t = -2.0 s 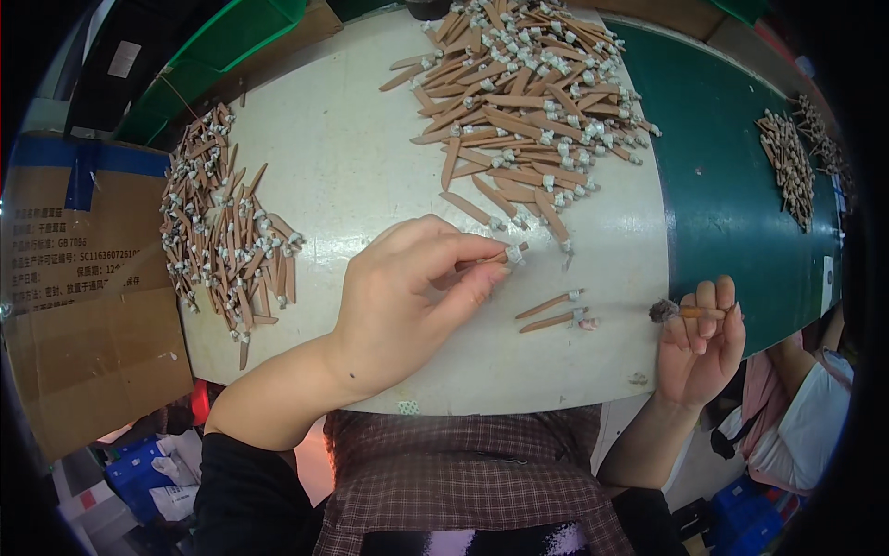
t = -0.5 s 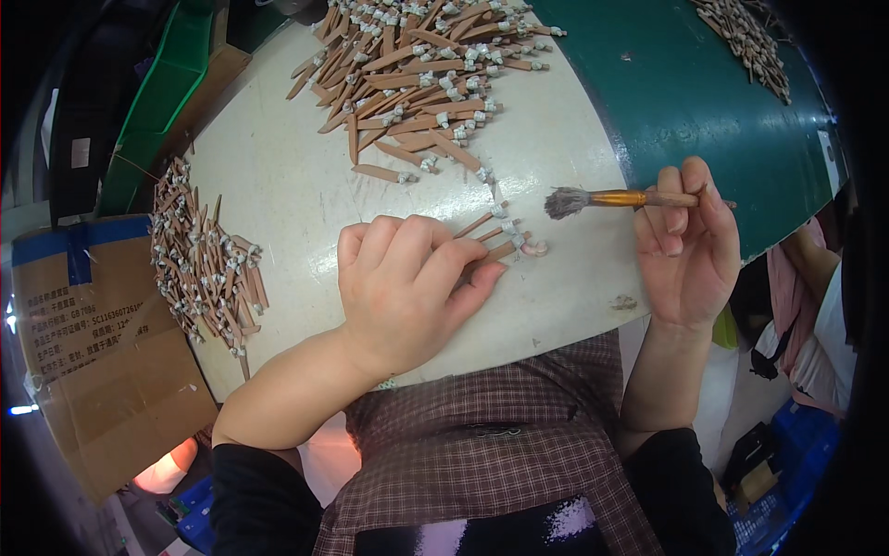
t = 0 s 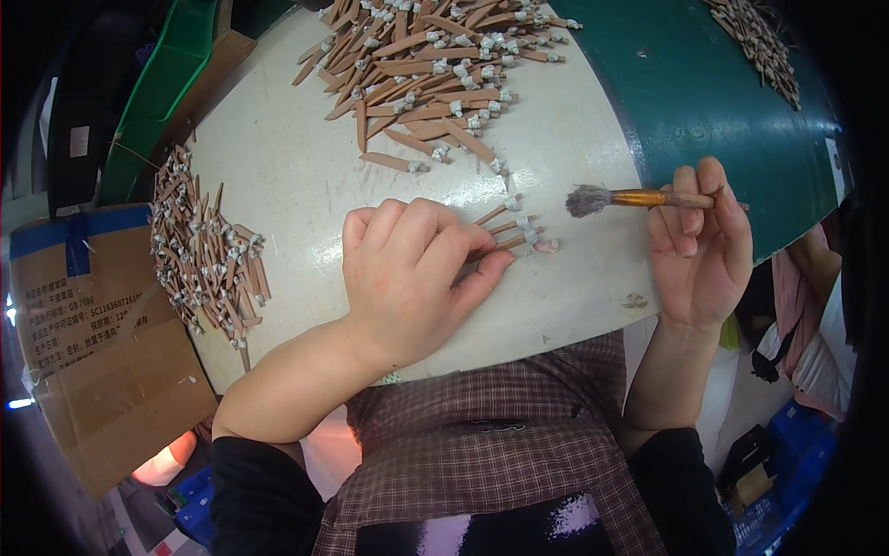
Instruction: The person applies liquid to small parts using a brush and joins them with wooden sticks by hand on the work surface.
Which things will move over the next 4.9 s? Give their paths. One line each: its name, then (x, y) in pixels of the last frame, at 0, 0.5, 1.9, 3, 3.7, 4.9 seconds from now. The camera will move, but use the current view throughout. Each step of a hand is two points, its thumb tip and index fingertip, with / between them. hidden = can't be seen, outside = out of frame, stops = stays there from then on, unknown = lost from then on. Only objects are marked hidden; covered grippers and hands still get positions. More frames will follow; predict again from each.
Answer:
paintbrush with gold ferrule: (656, 199) (656, 197) (674, 157) (663, 158) (761, 239) (650, 219)
wooden stick with pink figurine tip: (511, 243) (511, 243) (511, 243) (511, 243) (639, 309) (532, 254)
wooden stick with white tip: (474, 145) (474, 145) (470, 141) (462, 197) (606, 289) (482, 269)
left hand: (485, 254)/(479, 248) (489, 259)/(482, 249) (440, 183)/(470, 157) (450, 207)/(450, 189) (617, 308)/(615, 288) (465, 286)/(474, 253)
right hand: (729, 186)/(710, 184) (727, 194)/(712, 190) (739, 186)/(727, 177) (736, 180)/(718, 178) (673, 340)/(700, 314) (577, 270)/(613, 280)

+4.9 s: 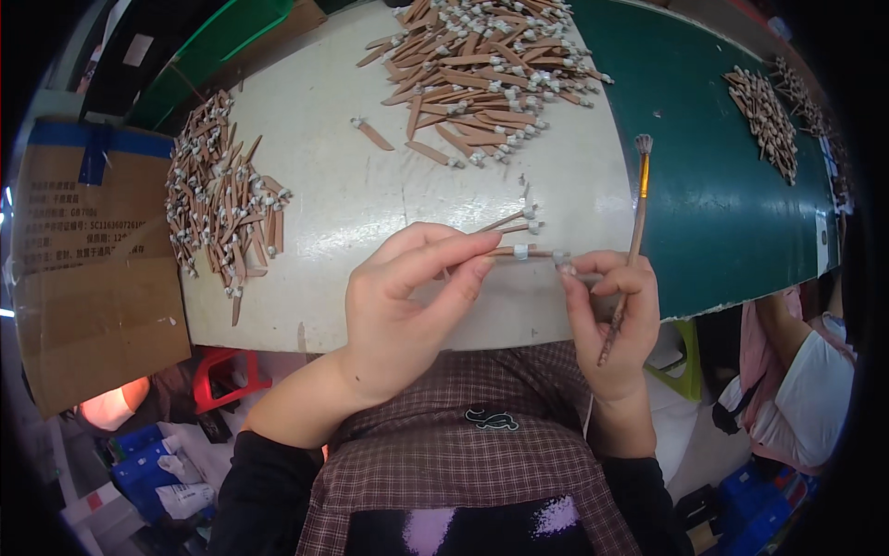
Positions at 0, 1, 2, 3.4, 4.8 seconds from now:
paintbrush with gold ferrule: (636, 243) (711, 251) (707, 247) (721, 270) (693, 246)
wooden stick with pink figurine tip: (535, 254) (632, 252) (630, 240) (634, 259) (590, 248)
wooden stick with white tip: (497, 252) (645, 231) (638, 226) (636, 225) (481, 240)
left hand: (477, 267)/(491, 240) (618, 235)/(627, 219) (617, 228)/(622, 218) (622, 226)/(624, 207) (458, 254)/(476, 238)
right hand: (569, 278)/(599, 287) (653, 272)/(687, 279) (656, 260)/(683, 263) (651, 282)/(685, 303) (628, 269)/(657, 264)

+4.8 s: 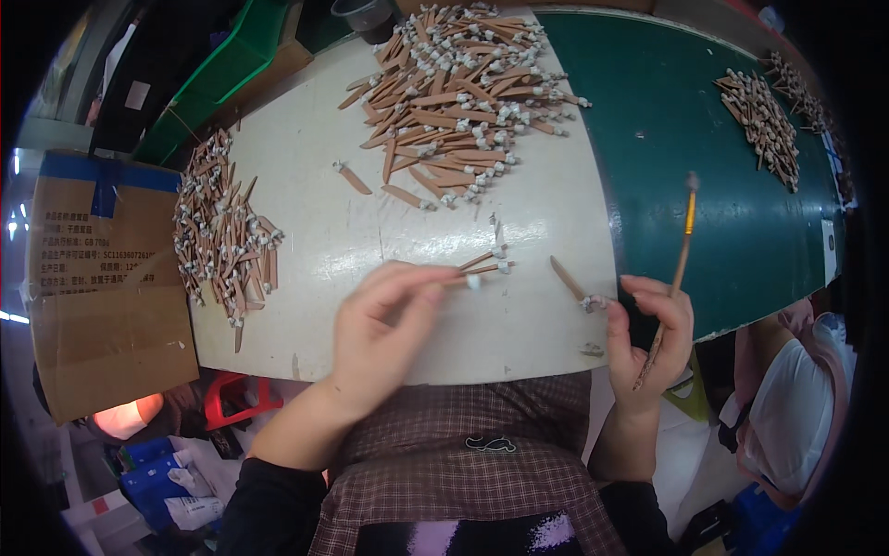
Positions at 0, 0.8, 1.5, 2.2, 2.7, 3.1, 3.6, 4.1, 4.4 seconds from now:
paintbrush with gold ferrule: (678, 275) (701, 270) (652, 262) (653, 246) (641, 219) (637, 229) (671, 239) (668, 262) (683, 268)
wooden stick with white tip: (451, 281) (348, 264) stops
wooden stick with white tip: hidden hidden hidden hidden hidden hidden (292, 295) (293, 288) (272, 239)
left hand: (432, 293)/(450, 277) (321, 266)/(316, 254) (268, 288)/(263, 272) (267, 251)/(261, 256) (267, 237)/(258, 243) (258, 252)/(257, 231) (277, 316)/(290, 311) (285, 304)/(271, 290) (282, 265)/(273, 243)
right hand: (610, 301)/(638, 296) (665, 300)/(667, 290) (607, 297)/(611, 296) (615, 277)/(624, 279) (603, 250)/(612, 253) (595, 268)/(600, 263) (645, 294)/(642, 256) (644, 319)/(646, 284) (661, 341)/(661, 306)

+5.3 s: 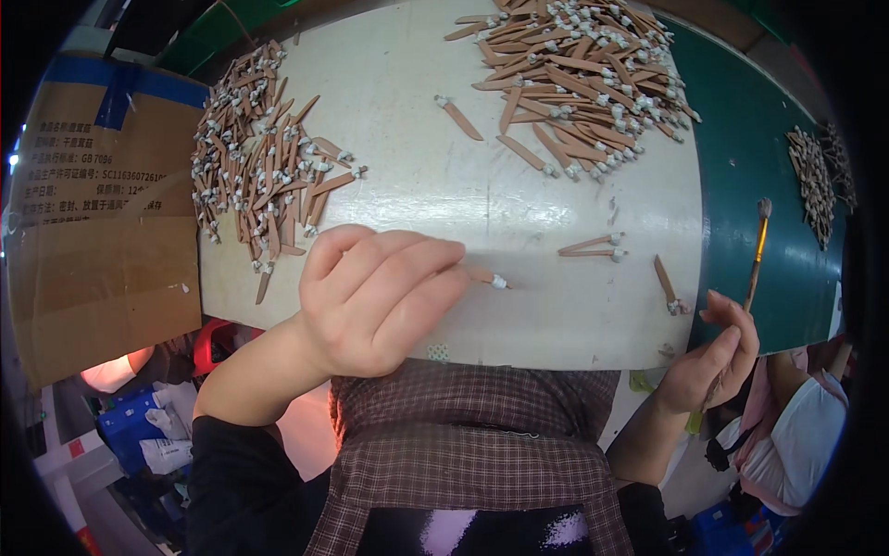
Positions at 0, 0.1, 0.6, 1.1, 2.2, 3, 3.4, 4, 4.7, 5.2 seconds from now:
paintbrush with gold ferrule: (750, 292) (739, 293) (756, 323) (753, 330) (719, 295) (734, 300) (749, 325) (755, 298) (729, 282) (743, 304)
wooden stick with pink figurine tip: (667, 285) (667, 285) (667, 285) (681, 303) hidden (608, 318) (626, 327) (664, 328) (647, 297) (671, 307)
wooden stick with white tip: (476, 275) (459, 256) (434, 220) stops
wooden stick with white tip: (335, 182) (335, 182) (335, 182) (335, 182) (335, 182) (335, 182) (335, 182) (335, 182) (340, 214) (418, 259)
left hand: (431, 279)/(443, 273) (423, 269)/(434, 256) (564, 293)/(592, 276) (636, 310)/(673, 301) (613, 288)/(624, 287) (583, 326)/(596, 304) (600, 332)/(601, 321) (570, 313)/(567, 295) (342, 220)/(336, 218) (409, 272)/(407, 269)
right hand: (730, 333)/(731, 304) (722, 324)/(721, 293) (731, 370)/(735, 335) (724, 401)/(731, 365) (702, 307)/(708, 301) (723, 317)/(722, 298) (691, 360)/(708, 331) (677, 328)/(701, 326) (662, 301)/(689, 297) (677, 308)/(707, 308)

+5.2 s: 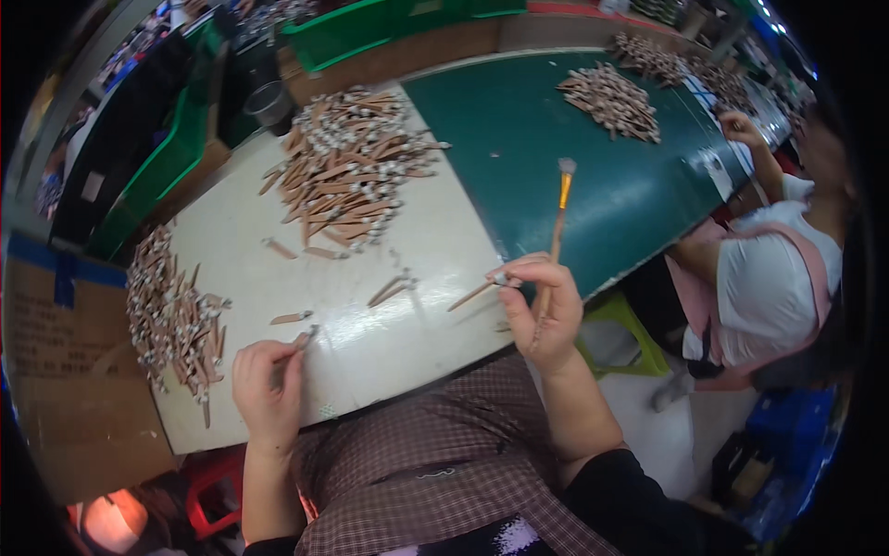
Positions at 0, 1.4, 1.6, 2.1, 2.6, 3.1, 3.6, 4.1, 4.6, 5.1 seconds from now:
paintbrush with gold ferrule: (554, 247) (574, 266) (569, 268) (565, 273) (549, 276) (543, 279) (544, 277) (536, 286) stops
wooden stick with pink figurine tip: (479, 292) (466, 308) (469, 304) (470, 293) (423, 284) (423, 284) (423, 284) (423, 284) (435, 294) (447, 303)
wooden stick with white tip: (296, 346) (314, 343) stops
left hand: (295, 358)/(289, 354) (448, 324)/(456, 306) (445, 320)/(450, 298) (440, 314)/(444, 289) outside/(468, 529) (429, 379)/(422, 363) (411, 333)/(407, 309) (421, 364)/(423, 336) (440, 331)/(443, 299) (440, 324)/(439, 306)
right hand: (496, 289)/(514, 273) (578, 311)/(553, 300) (578, 309)/(550, 300) (592, 331)/(539, 299) (590, 337)/(536, 306) (582, 335)/(532, 305) (580, 337)/(533, 307) (573, 345)/(524, 317) (573, 338)/(523, 313) (550, 320)/(516, 299)

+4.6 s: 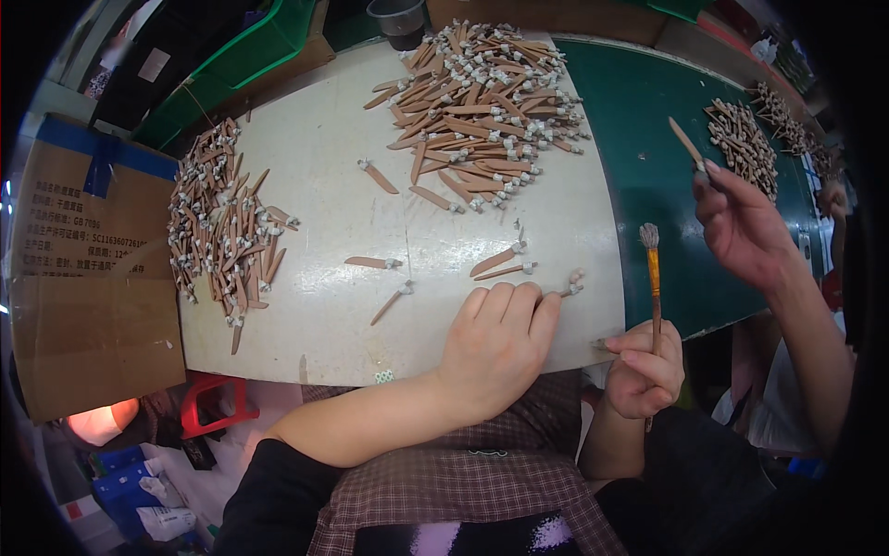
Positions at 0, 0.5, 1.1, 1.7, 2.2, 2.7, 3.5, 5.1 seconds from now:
paintbrush with gold ferrule: (657, 320) (658, 321) (656, 327) (649, 324) (645, 322) (642, 319) (588, 282) hidden
wooden stick with pink figurine tip: (561, 293) (579, 313) (588, 319) (590, 313) (597, 297) (617, 301) (617, 301) hidden
left hand: (540, 328)/(557, 296) (549, 324)/(558, 307) (535, 305)/(568, 301) (542, 318)/(564, 298) (547, 331)/(567, 287) (493, 518)/(621, 452) (223, 541)/(337, 480) (367, 340)/(368, 336)
right hand: (677, 393)/(638, 345) (664, 367)/(635, 328) (656, 354)/(634, 323) (642, 336)/(632, 310) (634, 322)/(634, 299) (628, 316)/(633, 294) (575, 308)/(590, 277) (640, 288)/(618, 241)

